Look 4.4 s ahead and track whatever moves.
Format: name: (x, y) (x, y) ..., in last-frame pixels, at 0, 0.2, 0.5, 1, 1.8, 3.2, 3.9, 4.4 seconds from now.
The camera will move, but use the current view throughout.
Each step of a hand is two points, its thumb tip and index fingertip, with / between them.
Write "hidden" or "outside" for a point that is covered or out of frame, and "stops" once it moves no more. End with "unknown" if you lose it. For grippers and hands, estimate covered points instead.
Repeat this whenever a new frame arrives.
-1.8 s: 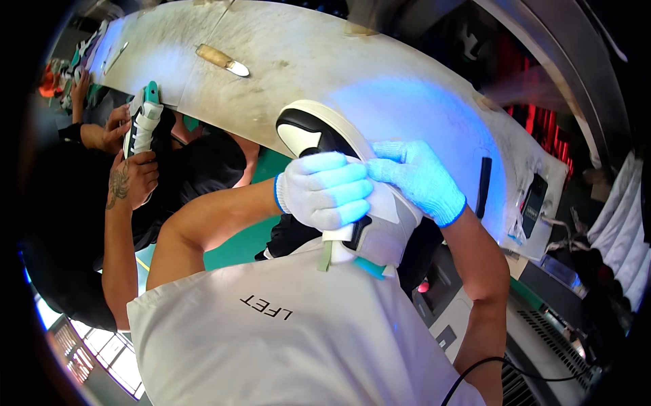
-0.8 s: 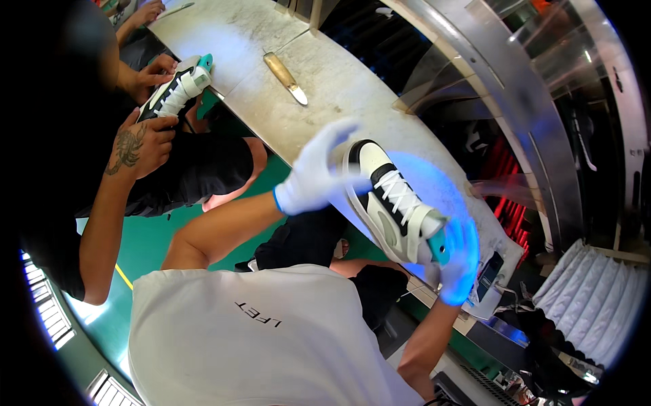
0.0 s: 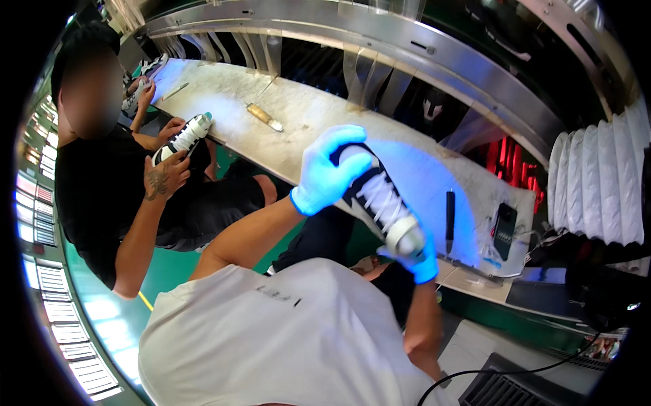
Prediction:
white and black high-top sneaker: (378, 201) (385, 208) (388, 210) (397, 201) (403, 181) (405, 179) (419, 191) hidden
black-handled blade tool: (450, 218) hidden hidden hidden (445, 206) (454, 232) (458, 231) (461, 231)
left hand: (363, 160)/(359, 133) (333, 178)/(350, 181) (349, 166)/(355, 179) (394, 226)/(388, 171) (380, 202)/(396, 157) (384, 196)/(395, 152) (365, 188)/(359, 147) (366, 183)/(361, 170)
right hand: (379, 252)/(397, 215) (417, 219)/(432, 189) (421, 219)/(435, 191) (397, 232)/(443, 193) (439, 209)/(466, 201) (451, 220)/(449, 225) (450, 227)/(453, 201) unknown

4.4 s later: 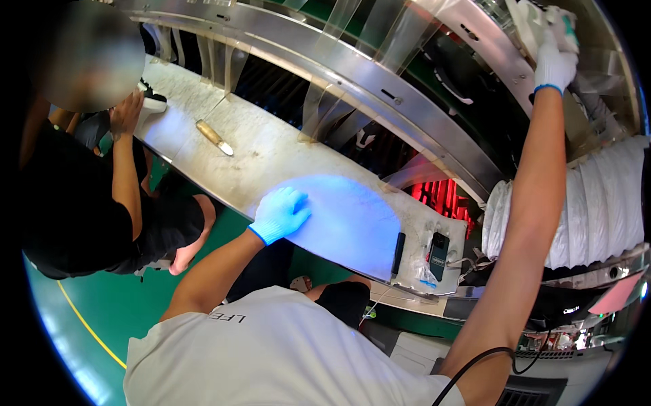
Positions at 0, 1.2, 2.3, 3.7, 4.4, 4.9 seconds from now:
grey sneaker upper with black laces on a teal last: hidden hidden hidden (442, 192) (320, 218) (313, 225)
dark shoe sole with pinkish tread: hidden hidden hidden (462, 90) (462, 90) (402, 201)
left hand: (307, 212)/(302, 198) (306, 214)/(301, 201) (297, 214)/(300, 196) (300, 216)/(297, 197) (322, 250)/(305, 205) (319, 252)/(305, 207)
right hand: (551, 35)/(571, 47) (490, 128)/(499, 128) (453, 197)/(460, 199) (446, 177)/(447, 173) (478, 124)/(499, 115) (369, 262)/(376, 256)

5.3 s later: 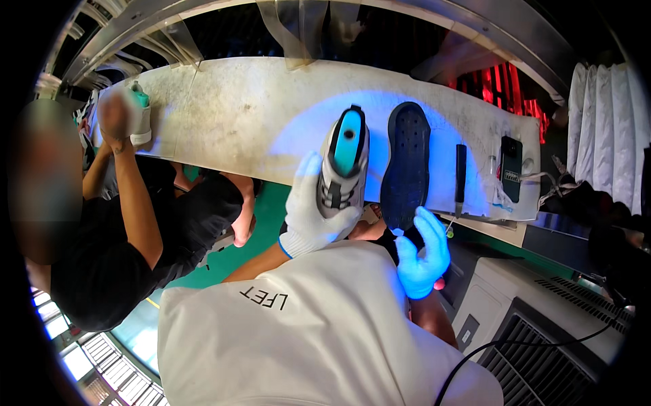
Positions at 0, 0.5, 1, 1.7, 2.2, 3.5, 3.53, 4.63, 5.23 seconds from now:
grey sneaker upper with black laces on a teal last: (343, 167) (342, 177) (342, 177) (342, 177) (382, 150) (395, 226) (394, 225) (392, 222) (402, 218)
dark shoe sole with pinkish tread: (406, 165) (410, 172) (410, 172) (410, 172) (427, 208) (397, 287) (397, 287) (394, 293) (393, 280)
left hand: (353, 209)/(319, 160) (347, 357)/(360, 354) (350, 333)/(362, 330) (318, 242)/(325, 216) (388, 202)/(398, 155) (389, 293)/(363, 280) (389, 292)/(362, 281) (379, 289)/(391, 256) (377, 295)/(393, 246)
right hand: (398, 236)/(416, 219) (345, 283)/(339, 281) (349, 312)/(349, 310) (397, 238)/(424, 209) (432, 235)/(447, 224) (387, 280)/(407, 280) (386, 279)/(407, 280) (366, 287)/(405, 259) (365, 284)/(425, 234)

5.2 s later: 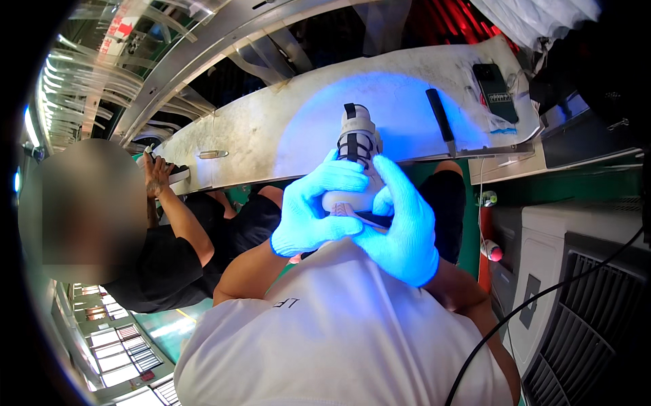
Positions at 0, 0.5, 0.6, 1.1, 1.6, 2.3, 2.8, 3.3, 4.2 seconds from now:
grey sneaker upper with black laces on a teal last: (358, 157) (352, 154) (350, 152) (331, 158) (334, 155) (334, 152) stops
dark shoe sole with pinkish tread: (368, 216) (355, 210) (349, 207) (329, 202) (325, 206) (324, 199) (329, 189) stops
left hand: (357, 235)/(359, 184) (339, 225)/(344, 183) (335, 221)/(338, 179) (312, 206)/(302, 165) (290, 191)/(300, 159) (293, 187)/(307, 148) (293, 182)/(308, 143) (298, 185)/(308, 145) (318, 193)/(310, 154)
right hand: (338, 222)/(377, 161) (328, 217)/(360, 160) (323, 214)/(354, 159) (316, 213)/(339, 163) (322, 230)/(337, 194) (323, 220)/(343, 204) (329, 203)/(350, 182) (330, 201)/(352, 182) (324, 205)/(343, 160)

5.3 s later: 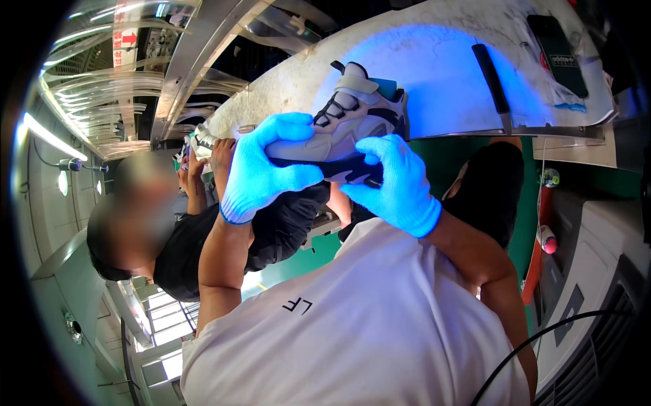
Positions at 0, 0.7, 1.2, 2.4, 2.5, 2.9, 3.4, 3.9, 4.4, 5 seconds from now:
grey sneaker upper with black laces on a teal last: (346, 122) (340, 112) (346, 107) (344, 111) (344, 111) (343, 116) (352, 116) (354, 111) (355, 107) (389, 118)
dark shoe sole with pinkish tread: (344, 168) (337, 152) (343, 148) (342, 147) (342, 146) (339, 153) (351, 152) (357, 151) (354, 150) (416, 113)
left hand: (317, 177)/(308, 134) (328, 163)/(307, 119) (323, 149)/(302, 109) (319, 162)/(304, 112) (318, 160)/(303, 111) (313, 141)/(307, 113) (335, 155)/(321, 126) (348, 150)/(332, 111) (373, 138)/(340, 108) (362, 152)/(352, 93)
right hand: (348, 185)/(363, 141) (337, 166)/(352, 118) (358, 169)/(379, 144) (358, 159)/(375, 117) (356, 158)/(372, 115) (357, 161)/(363, 120) (355, 160)/(360, 117) (361, 162)/(372, 116) (359, 155)/(373, 111) (434, 160)/(457, 109)

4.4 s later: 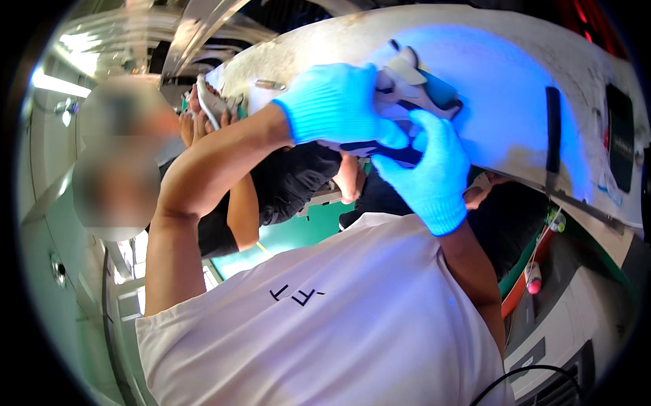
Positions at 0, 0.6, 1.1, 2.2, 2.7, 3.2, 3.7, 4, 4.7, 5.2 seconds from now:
grey sneaker upper with black laces on a teal last: (392, 101) (428, 129) (442, 137) (367, 171) (413, 163) (426, 187) (432, 199) (440, 198) (430, 183) (433, 190)
dark shoe sole with pinkish tread: (378, 150) (462, 137) (483, 133) (340, 219) (385, 164) (397, 280) (410, 277) (417, 278) (410, 267) (399, 234)
left hand: (404, 146)/(374, 95) (393, 176)/(399, 94) (436, 204)/(438, 149) (355, 252)/(338, 206) (369, 296)/(372, 266) (404, 301)/(415, 273) (411, 283)/(423, 249) (418, 289)/(425, 259) (405, 277)/(424, 237) (409, 253)/(404, 205)
right hand: (381, 156)/(412, 113) (458, 183)/(501, 138) (480, 184)/(493, 149) (334, 245)/(346, 173) (361, 268)/(390, 205) (384, 282)/(427, 238) (395, 293)/(439, 260) (407, 298)/(443, 273) (400, 274)/(415, 257) (379, 269)/(418, 212)

